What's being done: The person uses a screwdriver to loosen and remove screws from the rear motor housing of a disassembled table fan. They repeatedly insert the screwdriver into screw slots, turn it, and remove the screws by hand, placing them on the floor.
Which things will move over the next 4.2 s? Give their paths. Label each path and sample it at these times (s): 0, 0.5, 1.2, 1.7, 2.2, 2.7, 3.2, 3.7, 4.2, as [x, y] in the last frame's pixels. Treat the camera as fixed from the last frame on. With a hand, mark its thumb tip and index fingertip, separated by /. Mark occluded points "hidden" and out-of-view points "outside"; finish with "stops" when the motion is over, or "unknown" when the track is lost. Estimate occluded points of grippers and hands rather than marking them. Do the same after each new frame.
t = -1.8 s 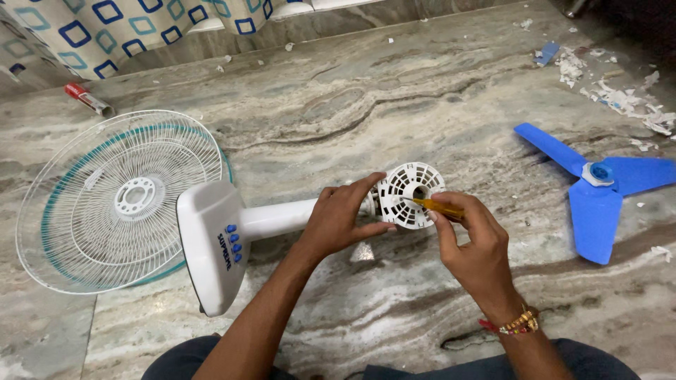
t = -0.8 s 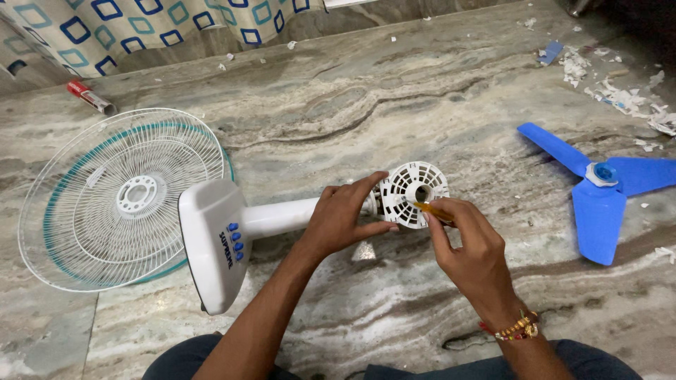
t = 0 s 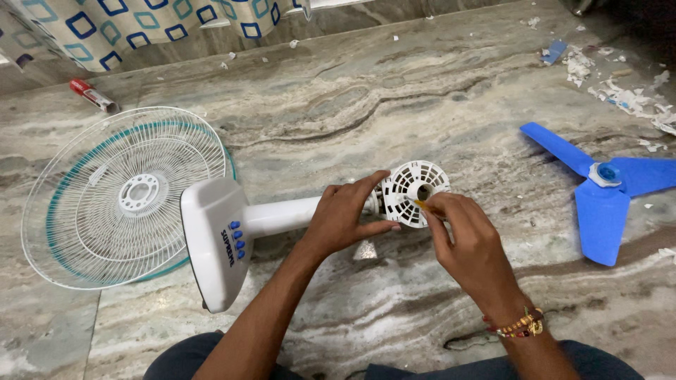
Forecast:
yellow-handled screwdriver: [427, 207] [428, 201] [440, 201] [447, 208] [442, 212] [437, 210] [438, 210] [421, 208] [435, 206]
right hand: [427, 216]/[429, 203] [445, 210]/[424, 188] [429, 199]/[435, 190] [437, 208]/[442, 197] [429, 210]/[435, 202] [424, 210]/[431, 201] [425, 210]/[432, 199] [433, 218]/[412, 189] [437, 214]/[426, 199]

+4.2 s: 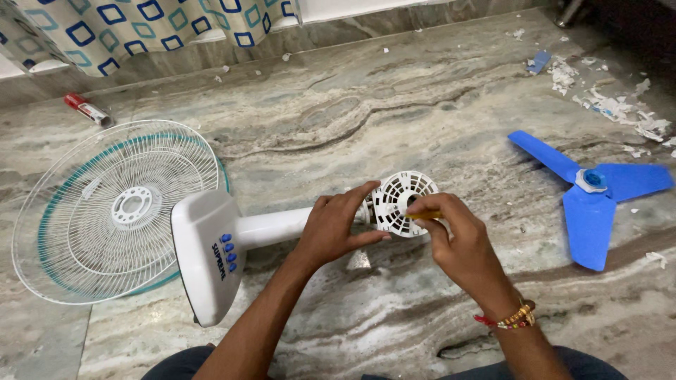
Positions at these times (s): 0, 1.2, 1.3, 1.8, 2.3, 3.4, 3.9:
right hand: [426, 223]/[415, 209] [417, 218]/[434, 206] [416, 218]/[431, 206] [416, 218]/[432, 205] [415, 219]/[428, 207] stops

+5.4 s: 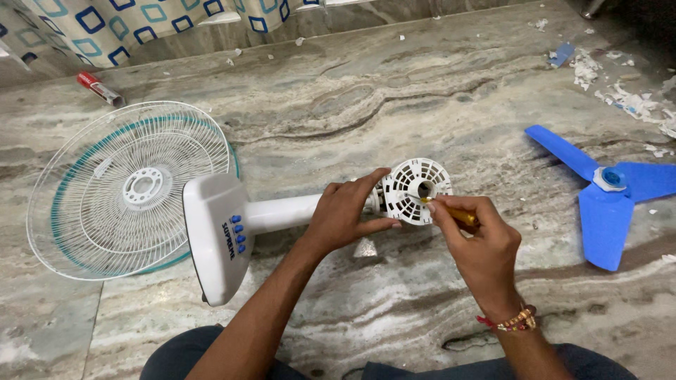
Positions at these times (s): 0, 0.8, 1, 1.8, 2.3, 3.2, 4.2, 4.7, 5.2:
yellow-handled screwdriver: [452, 212] [446, 213] [440, 207] [442, 197] [448, 214] [436, 207] [440, 216] stops
right hand: [436, 209]/[446, 199] [426, 207]/[439, 204] [419, 200]/[442, 202] [454, 206]/[450, 192] [437, 214]/[446, 205] [446, 225]/[428, 209] [434, 221]/[438, 206] [429, 219]/[435, 205] [428, 220]/[431, 205]

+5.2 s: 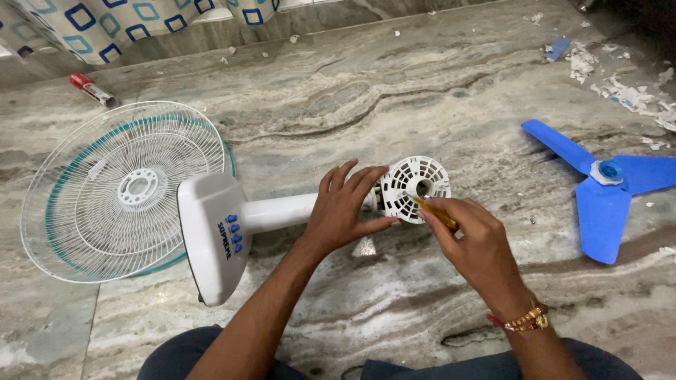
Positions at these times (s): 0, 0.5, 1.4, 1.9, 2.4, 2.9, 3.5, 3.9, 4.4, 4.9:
yellow-handled screwdriver: [435, 212] [434, 203] [487, 227] [493, 247] stops
small metal screw: hidden [406, 193] [404, 195] [404, 195] [404, 195] hidden hidden hidden hidden [450, 182]
right hand: [426, 218]/[429, 203] [459, 222]/[440, 210] [497, 239]/[502, 237] [494, 219]/[505, 220] [440, 199]/[453, 174] [410, 202]/[411, 191] [408, 201]/[415, 196] [408, 196]/[416, 193] [410, 198]/[417, 192] [463, 174]/[464, 173]

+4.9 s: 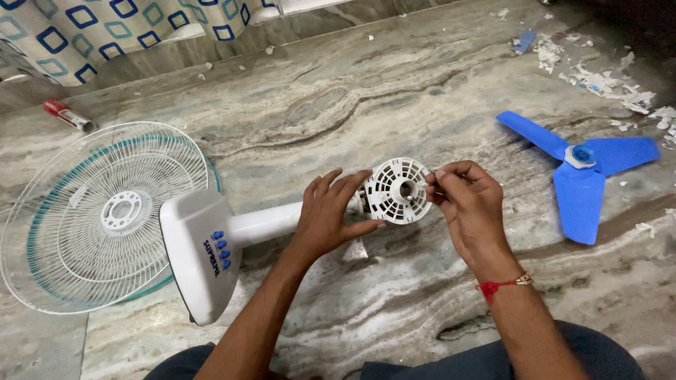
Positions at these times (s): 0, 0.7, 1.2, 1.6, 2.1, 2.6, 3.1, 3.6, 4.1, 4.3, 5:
small metal screw: [431, 180] [507, 166] hidden hidden hidden hidden [520, 207] stops
right hand: [442, 172]/[443, 171] [518, 168]/[518, 163] [533, 204]/[535, 202] [528, 211]/[536, 212] [529, 212]/[533, 213] [531, 214]/[536, 215] [522, 211]/[525, 209] [521, 209]/[525, 208] [529, 214]/[529, 210] [526, 215]/[529, 210] [533, 205]/[538, 201]

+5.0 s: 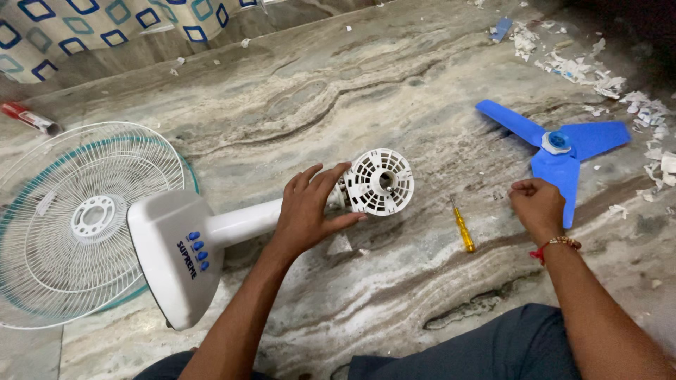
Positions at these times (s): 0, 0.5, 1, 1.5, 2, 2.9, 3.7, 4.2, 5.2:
white table fan body: [251, 221] [251, 221] [257, 216] [257, 214] [259, 213] [260, 218] [262, 212] [263, 207] [262, 214]
left hand: [364, 223]/[347, 166] [363, 219]/[346, 164] [354, 215]/[341, 162] [348, 220]/[325, 172] [324, 221]/[302, 201] [312, 227]/[302, 196] [313, 218]/[312, 184] [311, 222]/[312, 191] [327, 238]/[315, 196]
right hand: [511, 192]/[515, 189] [431, 198]/[442, 170] [365, 226]/[401, 154] [368, 222]/[399, 156] [369, 224]/[402, 154] [389, 212]/[401, 180] [379, 217]/[414, 146] [373, 236]/[405, 166] [374, 226]/[401, 164]

